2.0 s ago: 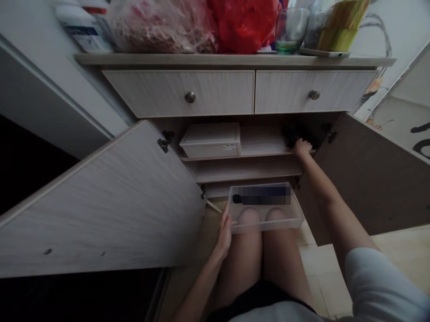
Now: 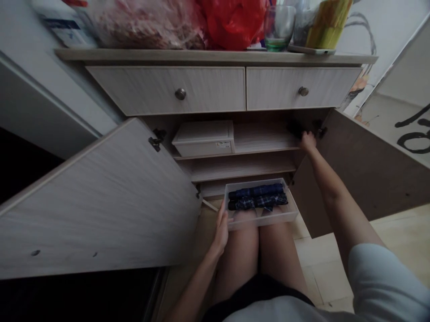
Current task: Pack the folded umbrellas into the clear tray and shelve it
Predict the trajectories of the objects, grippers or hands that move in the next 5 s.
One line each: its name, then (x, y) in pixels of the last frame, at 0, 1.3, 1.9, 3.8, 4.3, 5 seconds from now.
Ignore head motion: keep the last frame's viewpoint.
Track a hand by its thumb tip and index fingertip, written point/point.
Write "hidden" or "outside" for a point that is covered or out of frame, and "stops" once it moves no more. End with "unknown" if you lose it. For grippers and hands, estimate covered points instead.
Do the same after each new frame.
black patterned folded umbrella: (298, 131) (282, 136) (258, 210) (261, 215) (263, 213) (266, 212)
left hand: (226, 208)/(225, 198) (226, 207)/(226, 198) (227, 209)/(228, 198) (203, 178)/(202, 177) unknown
right hand: (299, 141)/(302, 135) (289, 146)/(291, 140) (278, 204)/(268, 197) (285, 189)/(277, 195) stops

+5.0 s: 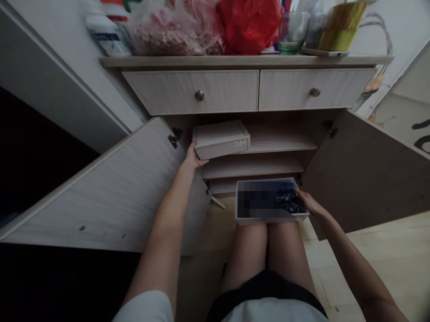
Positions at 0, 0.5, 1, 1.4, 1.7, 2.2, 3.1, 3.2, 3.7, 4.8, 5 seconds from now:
clear plastic tray: (270, 200) (287, 185) (293, 158) (291, 163) (289, 162) (284, 160) hidden hidden hidden hidden hidden
white plastic drawer case: (221, 140) (215, 145) (222, 159) (224, 162) (228, 161) (245, 159) (256, 153) (258, 152) (256, 140) (256, 139) (255, 136)
blue folded umbrella: (270, 188) (286, 174) (291, 148) (288, 154) (286, 151) (284, 149) hidden hidden hidden hidden hidden
navy plaid folded umbrella: (273, 199) (289, 185) (293, 157) (290, 162) (288, 160) (286, 157) hidden hidden hidden hidden hidden
black patterned folded umbrella: (275, 208) (291, 195) (295, 165) (292, 169) (290, 166) (288, 164) hidden hidden hidden hidden hidden
left hand: (197, 141)/(201, 146) (183, 149)/(189, 150) (189, 163)/(195, 163) (190, 164)/(196, 165) (195, 165)/(202, 165) (213, 161)/(218, 163) (228, 157)/(231, 158) (234, 158)/(232, 157) (239, 150)/(235, 151) (250, 158)/(244, 143) (252, 154)/(243, 139)
right hand: (294, 189)/(288, 195) (311, 179)/(309, 184) (319, 152)/(317, 157) (315, 154)/(311, 159) (313, 153)/(308, 157) (295, 147)/(290, 154) (279, 162)/(280, 151) (280, 157)/(281, 148) (278, 140)/(277, 136) (264, 156)/(267, 142) (263, 153)/(267, 138)

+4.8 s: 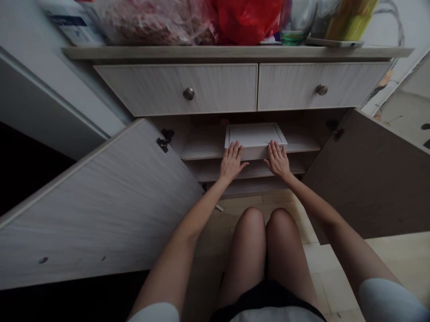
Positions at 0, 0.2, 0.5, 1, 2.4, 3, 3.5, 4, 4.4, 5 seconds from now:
white plastic drawer case: (255, 140) (254, 138) (252, 133) (251, 130) (250, 126) (253, 129) (253, 129) (253, 129) (253, 129) hidden
light wood cabinet door: (109, 210) (109, 210) (109, 210) (109, 210) (109, 210) (109, 210) (140, 208) (195, 187) (206, 172) (210, 164)
light wood cabinet door: (371, 179) (371, 179) (371, 179) (371, 179) (371, 179) (371, 179) (366, 178) (328, 172) (309, 160) (299, 156)
left hand: (249, 162)/(242, 145) (251, 158)/(241, 141) (251, 150)/(241, 134) (250, 144)/(240, 129) (241, 138)/(231, 126) unknown
right hand: (264, 159)/(268, 144) (262, 156)/(267, 140) (260, 149)/(265, 134) (257, 142)/(263, 129) (264, 132)/(268, 124) unknown

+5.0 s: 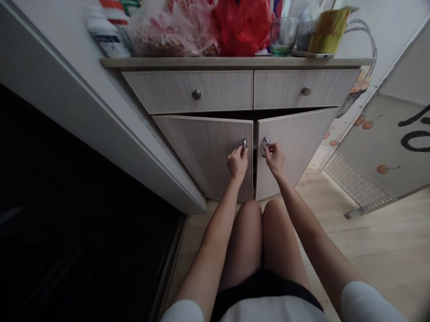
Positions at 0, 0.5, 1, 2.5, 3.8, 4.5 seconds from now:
left hand: (245, 150)/(245, 148) (248, 142)/(249, 141) (248, 138)/(249, 138) (238, 205)/(234, 219) (233, 164)/(238, 155) (236, 161)/(240, 152)
right hand: (264, 144)/(267, 148) (259, 137)/(262, 141) (257, 134)/(260, 138) (286, 196)/(290, 204) (274, 163)/(273, 146) (274, 159)/(273, 145)

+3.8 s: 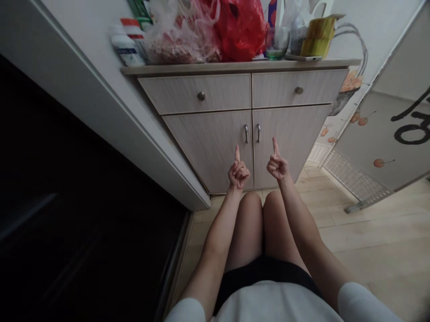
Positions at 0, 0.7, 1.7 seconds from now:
left hand: (234, 157)/(239, 148) (236, 154)/(240, 146) (249, 145)/(247, 143)
right hand: (270, 155)/(270, 140) (270, 152)/(270, 140) (263, 140)/(263, 141)

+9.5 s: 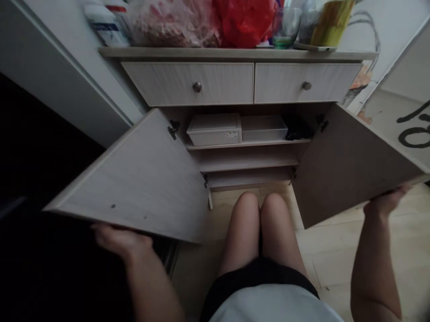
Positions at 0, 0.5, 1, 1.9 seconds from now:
light wood cabinet door: (141, 182) (210, 156) (212, 148) (211, 149)
light wood cabinet door: (349, 165) (292, 151) (291, 149) (288, 146)
left hand: (100, 215)/(113, 199) (238, 157)/(239, 156) (246, 138)/(247, 138) (245, 144)/(247, 143)
right hand: (414, 189)/(407, 163) (277, 149)/(274, 148) unknown

